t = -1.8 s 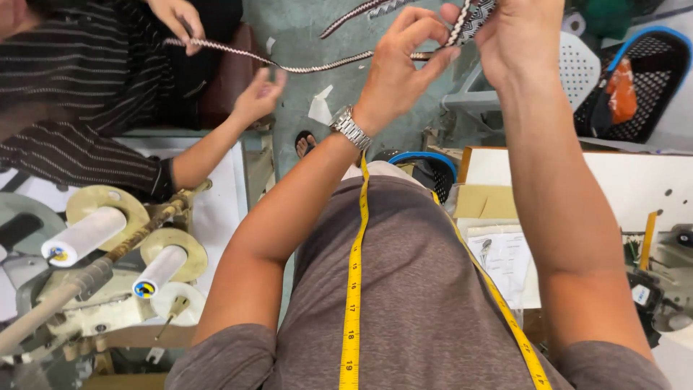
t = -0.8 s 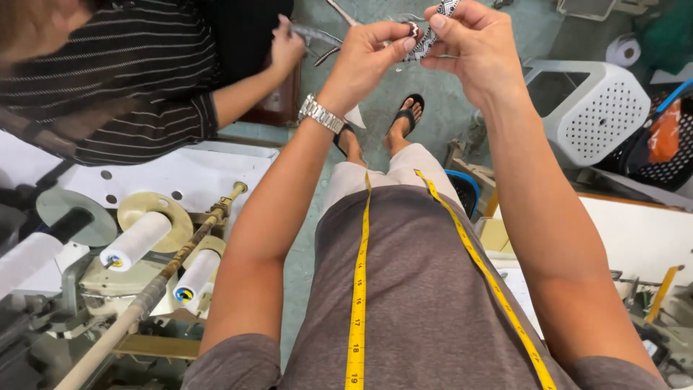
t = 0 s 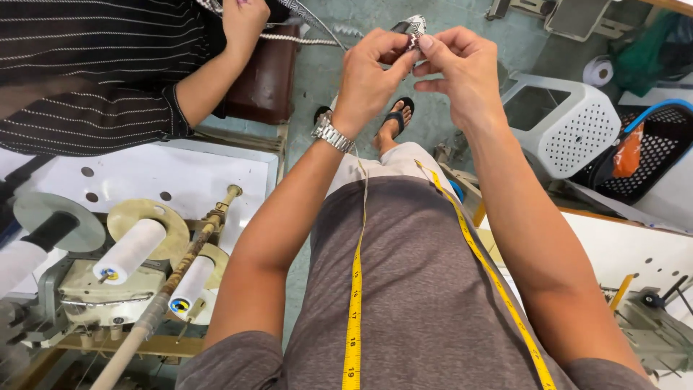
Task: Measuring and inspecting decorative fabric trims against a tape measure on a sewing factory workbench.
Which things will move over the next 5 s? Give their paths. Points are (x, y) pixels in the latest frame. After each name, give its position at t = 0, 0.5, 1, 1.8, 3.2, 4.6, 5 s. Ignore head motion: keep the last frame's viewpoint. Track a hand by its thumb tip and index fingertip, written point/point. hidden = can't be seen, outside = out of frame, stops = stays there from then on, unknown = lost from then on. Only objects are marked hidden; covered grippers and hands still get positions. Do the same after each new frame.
narrow maroon trim with white zigzag: (413, 41) (384, 66) (388, 48) (390, 98) (415, 49) (431, 63) (454, 37)
black and white geometric patterned trim: (416, 26) (413, 41) (408, 48) (410, 95) (411, 73) (432, 80) (467, 46)
left hand: (415, 52)/(416, 50) (392, 45)/(402, 34) (395, 56)/(403, 40) (398, 93)/(404, 89) (416, 54)/(416, 60) (423, 77)/(423, 79) (456, 51)/(467, 32)
right hand: (421, 38)/(425, 48) (419, 48)/(421, 45) (411, 61)/(409, 51) (405, 106)/(409, 100) (438, 55)/(450, 68) (454, 62)/(457, 61) (474, 38)/(473, 36)

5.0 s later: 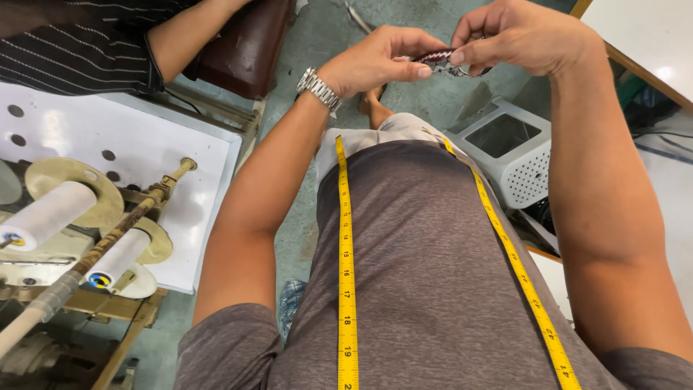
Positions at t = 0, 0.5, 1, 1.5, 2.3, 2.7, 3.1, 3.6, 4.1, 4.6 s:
narrow maroon trim with white zigzag: (435, 56) (450, 48) (437, 37) (429, 43) (400, 46) (395, 24) outside (356, 11) outside outside
black and white geometric patterned trim: (446, 68) (445, 61) (435, 51) (427, 56) (428, 59) (406, 34) (395, 3) outside outside outside
left hand: (433, 71)/(448, 55) (437, 58)/(430, 65) (425, 51)/(418, 59) (409, 54)/(400, 60) (407, 55)/(401, 68) (400, 28)/(395, 42) outside (378, 26)/(369, 16) outside (357, 7)/outside
right hand: (454, 61)/(454, 59) (467, 59)/(472, 55) (455, 48)/(452, 49) (456, 49)/(454, 55) (453, 64)/(434, 30) (407, 54)/(407, 48) (413, 10)/(414, 22) (392, 14)/outside (376, 13)/outside (357, 27)/outside

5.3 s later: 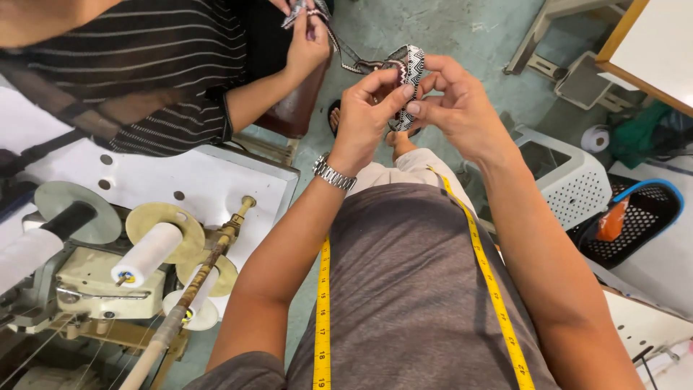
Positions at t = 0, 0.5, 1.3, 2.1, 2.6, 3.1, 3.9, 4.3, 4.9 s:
narrow maroon trim with white zigzag: (400, 71) (412, 84) (498, 205) (463, 348) outside outside outside outside outside
black and white geometric patterned trim: (414, 74) (423, 88) (497, 216) (464, 351) outside outside outside outside outside
left hand: (411, 90)/(406, 82) (427, 100)/(423, 86) (473, 226)/(473, 221) (436, 341)/(435, 339) (355, 384)/(358, 380) outside outside outside outside
right hand: (410, 109)/(416, 63) (421, 109)/(425, 71) (502, 217)/(494, 207) (494, 366)/(484, 364) outside outside outside outside outside

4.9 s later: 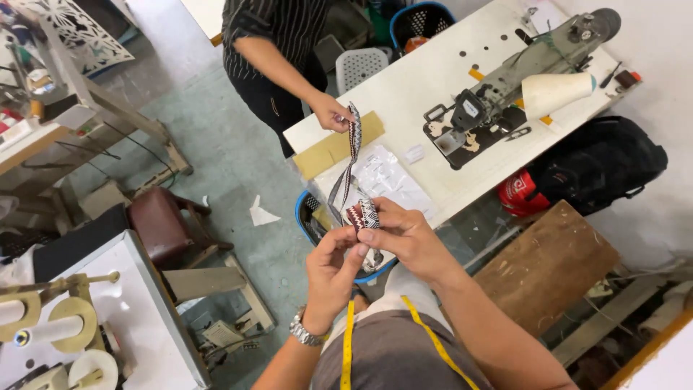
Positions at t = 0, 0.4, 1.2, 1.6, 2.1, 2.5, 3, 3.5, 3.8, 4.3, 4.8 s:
narrow maroon trim with white zigzag: (354, 217) (357, 197) (384, 173) (389, 177) (401, 179) (405, 158) (401, 152) (401, 154) (399, 159) (386, 161) (391, 176)
black and white geometric patterned trim: (369, 214) (368, 193) (376, 158) (374, 162) (410, 178) (409, 154) (408, 147) (408, 151) (406, 155) (414, 169) (412, 175)
left hand: (363, 246)/(359, 229) (374, 222)/(378, 227) (385, 189)/(377, 191) (388, 199)/(390, 199) (406, 204)/(409, 204) (414, 176)/(418, 177) (413, 158)/(417, 168) (414, 161)/(416, 164) (410, 167)/(412, 170) (407, 165)/(411, 164) (417, 181)/(419, 183)
right hand: (361, 235)/(359, 238) (366, 207)/(375, 220) (382, 146)/(407, 150) (391, 141)/(406, 160) (398, 152)/(419, 158) (400, 141)/(419, 146) (399, 132)/(397, 144) (401, 136)/(393, 150) (400, 141)/(392, 155) (441, 175)/(438, 184) (422, 156)/(425, 170)

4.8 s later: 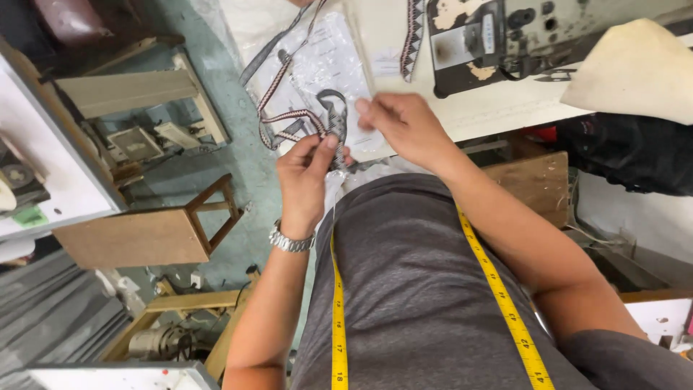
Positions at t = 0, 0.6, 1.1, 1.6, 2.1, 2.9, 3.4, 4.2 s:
narrow maroon trim with white zigzag: (305, 116) (331, 126) (330, 126) (331, 120) (335, 116) (338, 114) (340, 118) (324, 126)
left hand: (338, 137)/(342, 138) (348, 141)/(347, 135) (342, 136)/(346, 134) (336, 130)/(337, 128) (339, 132)/(337, 131) (338, 139)/(337, 143) (339, 142)/(339, 144) (316, 146)/(316, 145)
right hand: (356, 106)/(358, 122) (341, 111)/(338, 130) (323, 112)/(328, 118) (327, 103)/(324, 112) (335, 103)/(345, 111) (341, 88)/(337, 94) (345, 89)/(344, 96) (332, 102)/(345, 119)

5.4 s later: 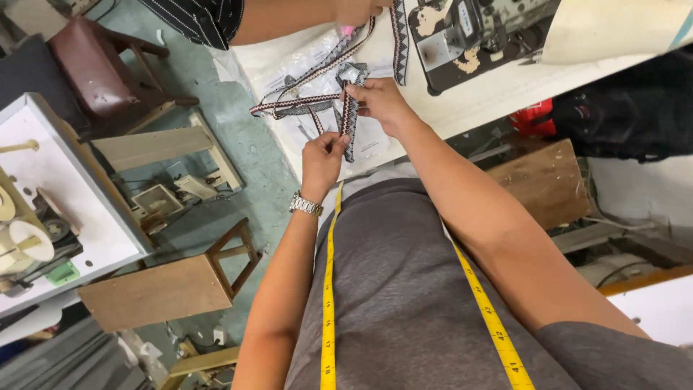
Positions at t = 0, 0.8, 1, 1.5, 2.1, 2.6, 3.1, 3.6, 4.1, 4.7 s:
narrow maroon trim with white zigzag: (344, 114) (331, 111) (327, 114) (317, 126) (314, 118) (325, 104) (325, 106) (323, 98) (320, 112) (321, 119)
black and white geometric patterned trim: (353, 116) (339, 112) (335, 118) (326, 129) (323, 119) (336, 106) (334, 105) (333, 98) (330, 113) (330, 121)
left hand: (344, 139)/(347, 141) (334, 140)/(334, 140) (332, 138)/(324, 130) (319, 134)/(321, 138) (319, 133)/(321, 133) (335, 122)/(334, 122) (332, 125)/(333, 126) (326, 126)/(331, 127) (329, 134)/(328, 135) (328, 145)/(326, 146)
right hand: (341, 86)/(350, 97) (324, 87)/(337, 97) (313, 97)/(324, 103) (311, 108)/(329, 112) (306, 106)/(326, 109) (321, 87)/(336, 103) (316, 82)/(327, 96) (310, 67)/(336, 75) (310, 78)/(323, 89) (311, 84)/(321, 99)

